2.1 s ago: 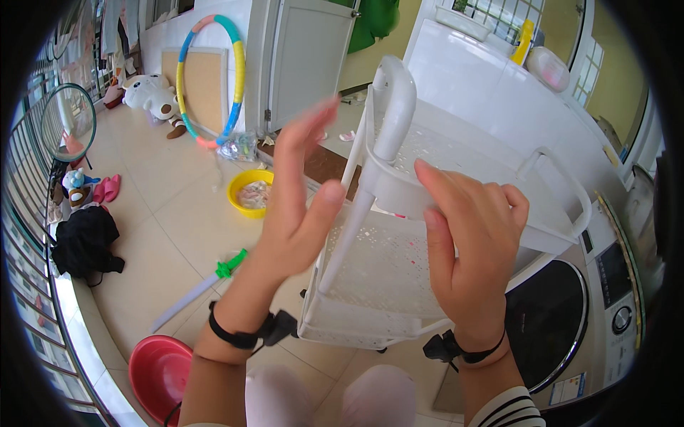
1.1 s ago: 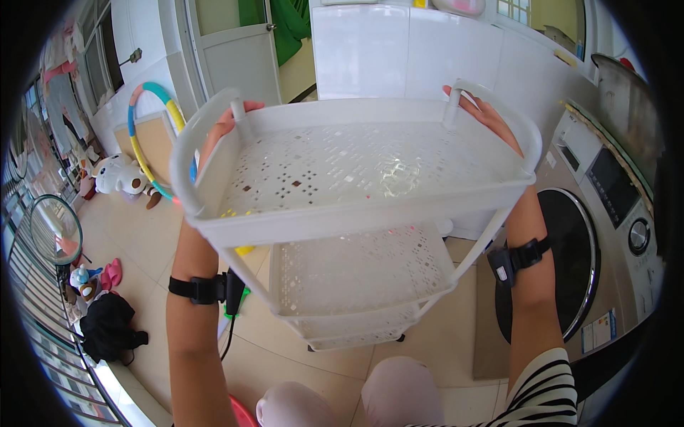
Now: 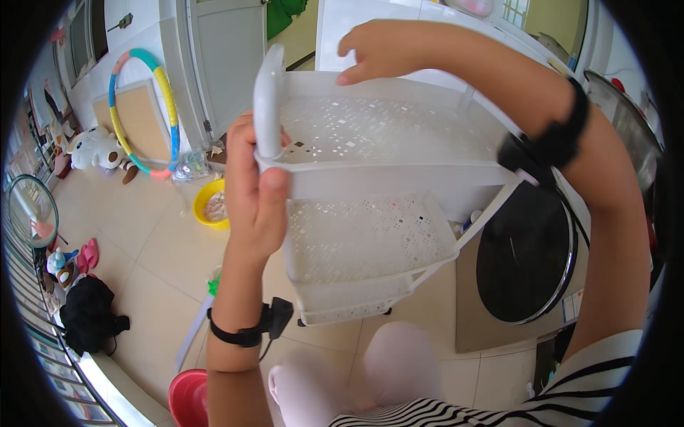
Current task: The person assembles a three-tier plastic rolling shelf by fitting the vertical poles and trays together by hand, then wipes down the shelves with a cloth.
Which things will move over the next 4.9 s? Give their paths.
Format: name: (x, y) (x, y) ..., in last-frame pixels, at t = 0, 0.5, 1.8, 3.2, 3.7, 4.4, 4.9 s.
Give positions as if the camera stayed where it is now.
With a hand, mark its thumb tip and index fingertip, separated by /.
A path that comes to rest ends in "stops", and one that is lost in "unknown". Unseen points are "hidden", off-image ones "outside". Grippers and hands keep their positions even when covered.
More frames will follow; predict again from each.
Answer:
white plastic rolling shelf cart: (374, 187) (378, 185) (365, 202) (354, 187) (366, 180) (363, 179) (340, 170)
left hand: (275, 171)/(278, 139) (295, 180)/(281, 153) (285, 250)/(287, 238) (289, 182)/(295, 174) (284, 183)/(284, 181) (249, 217)/(252, 211) (254, 200)/(237, 193)
right hand: (344, 87)/(351, 63) (424, 109)/(443, 99) (430, 235)/(425, 224) (422, 189)/(410, 176) (436, 214)/(425, 193) (427, 191)/(416, 188) (415, 209)/(408, 206)

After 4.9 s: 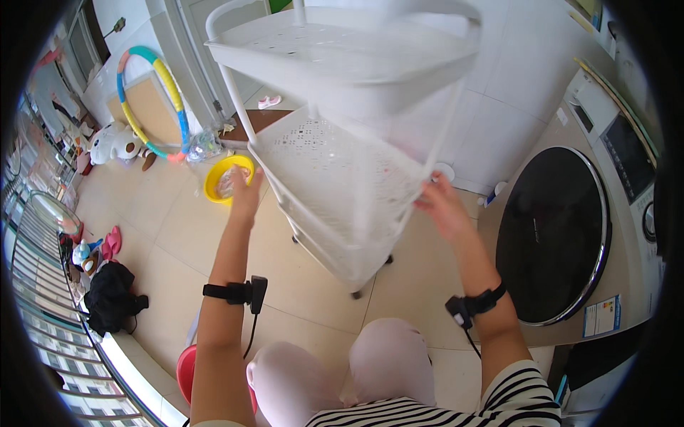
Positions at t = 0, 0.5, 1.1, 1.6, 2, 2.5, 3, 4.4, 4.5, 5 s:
white plastic rolling shelf cart: (342, 133) (286, 145) (268, 143) (250, 107) (283, 128) (286, 143) stops
left hand: (254, 170)/(241, 163) (244, 231)/(246, 248) (221, 204)/(224, 224) (228, 227)/(234, 239) (260, 279)/(241, 267) (247, 334)/(241, 310) (297, 333)/(282, 331) unknown
right hand: (429, 178)/(423, 174) (358, 223)/(358, 223) (333, 161)/(343, 176) (338, 176)/(341, 195) (337, 215)/(347, 225) outside unknown

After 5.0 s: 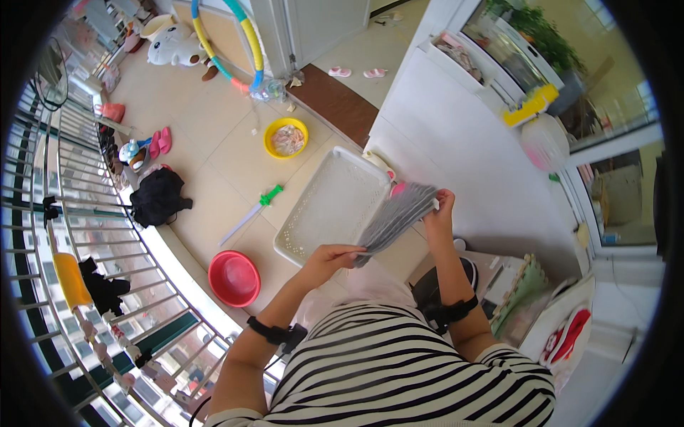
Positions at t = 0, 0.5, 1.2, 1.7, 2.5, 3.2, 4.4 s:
white plastic rolling shelf cart: (333, 208) (329, 220) (336, 216) (324, 224) (333, 215) (343, 212) (346, 208)
gray cleaning cloth: (395, 217) (330, 156) (395, 200) (312, 186) (327, 166) (377, 176) (345, 138)
left hand: (353, 256)/(362, 250) (295, 252)/(271, 241) (299, 254)/(276, 242) (292, 263)/(270, 251) (300, 251)/(278, 241) (296, 242)/(285, 238) (321, 246)/(294, 232)
right hand: (426, 199)/(427, 190) (346, 159)/(335, 149) (396, 194)/(396, 192) (320, 190)/(314, 171) (320, 194)/(318, 171) (378, 199)/(374, 191) (351, 155)/(339, 144)

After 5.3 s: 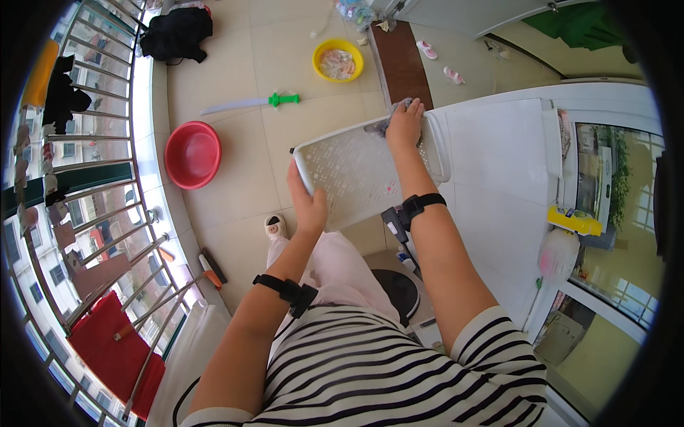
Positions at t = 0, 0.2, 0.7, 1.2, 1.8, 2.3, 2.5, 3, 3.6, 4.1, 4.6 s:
white plastic rolling shelf cart: (363, 171) (365, 168) (374, 168) (365, 163) (378, 176) (375, 161) (375, 163) (346, 140) (342, 157) (329, 157) (323, 155)
gray cleaning cloth: (390, 123) (387, 122) (348, 156) (285, 139) (301, 169) (335, 248) (320, 254) (315, 216) (386, 235) (393, 161) (334, 210)
left hand: (316, 189)/(296, 159) (316, 187)/(296, 157) (323, 180)/(303, 152) (272, 164)/(268, 156) (332, 154)/(334, 140) (331, 124)/(330, 118) (323, 140)/(328, 130) (307, 178)/(298, 159) (277, 164)/(279, 149) (260, 167)/(267, 155) (256, 165)/(263, 154)
right hand: (401, 114)/(407, 103) (398, 110)/(404, 101) (355, 140)/(351, 131) (304, 154)/(309, 151) (304, 187)/(303, 181) (337, 251)/(338, 244) (332, 261)/(336, 253) (316, 233)/(315, 218) (386, 250)/(386, 238) (394, 184)/(392, 162) (337, 238)/(330, 226)

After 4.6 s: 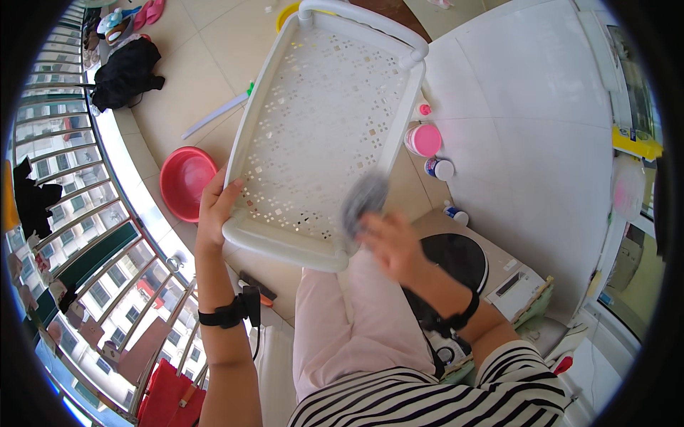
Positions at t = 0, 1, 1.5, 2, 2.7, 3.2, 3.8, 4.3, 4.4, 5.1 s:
white plastic rolling shelf cart: (323, 137) (361, 160) (365, 165) (354, 166) (355, 169) (357, 174) (362, 175) (368, 181) stops
gray cleaning cloth: (364, 203) (435, 104) (398, 270) (428, 239) (373, 233) (362, 242) (388, 230) (354, 269) (348, 268) (309, 242)
left hand: (240, 183)/(246, 164) (281, 191)/(284, 162) (287, 192)/(292, 168) (273, 193)/(278, 170) (264, 196)/(269, 174) (273, 202)/(276, 178) (282, 210)/(282, 186) (289, 205)/(288, 184) (291, 207)/(291, 187) (283, 197)/(295, 187)
right hand: (380, 238)/(366, 228) (437, 133)/(433, 125) (382, 256)/(375, 249) (430, 240)/(417, 232) (376, 265)/(372, 260) (384, 258)/(364, 254) (397, 261)/(396, 258) (368, 266)/(369, 264) (359, 267)/(359, 266) (324, 254)/(306, 241)

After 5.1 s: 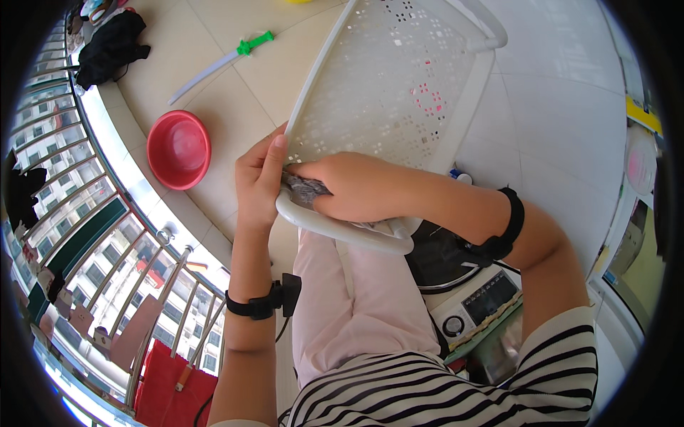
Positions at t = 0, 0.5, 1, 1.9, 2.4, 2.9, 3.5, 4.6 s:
white plastic rolling shelf cart: (385, 112) (384, 103) (382, 106) (406, 118) (398, 122) (277, 63) (259, 150) (315, 30)
gray cleaning cloth: (307, 191) (285, 180) (426, 99) (471, 89) (469, 114) (448, 35) (375, 75) (305, 196)
left hand: (275, 135)/(289, 126) (268, 139)/(286, 135) (278, 144)/(285, 131) (304, 137)/(311, 129) (287, 115)/(290, 113) (117, 89)/(139, 66) (289, 221)/(301, 192) (284, 73)/(305, 74)
right hand: (326, 205)/(303, 191) (300, 189)/(301, 188) (436, 127)/(430, 115) (475, 109)/(479, 89) (474, 124)/(480, 109) (454, 29)/(450, 35) (375, 101)/(375, 60) (327, 210)/(319, 192)

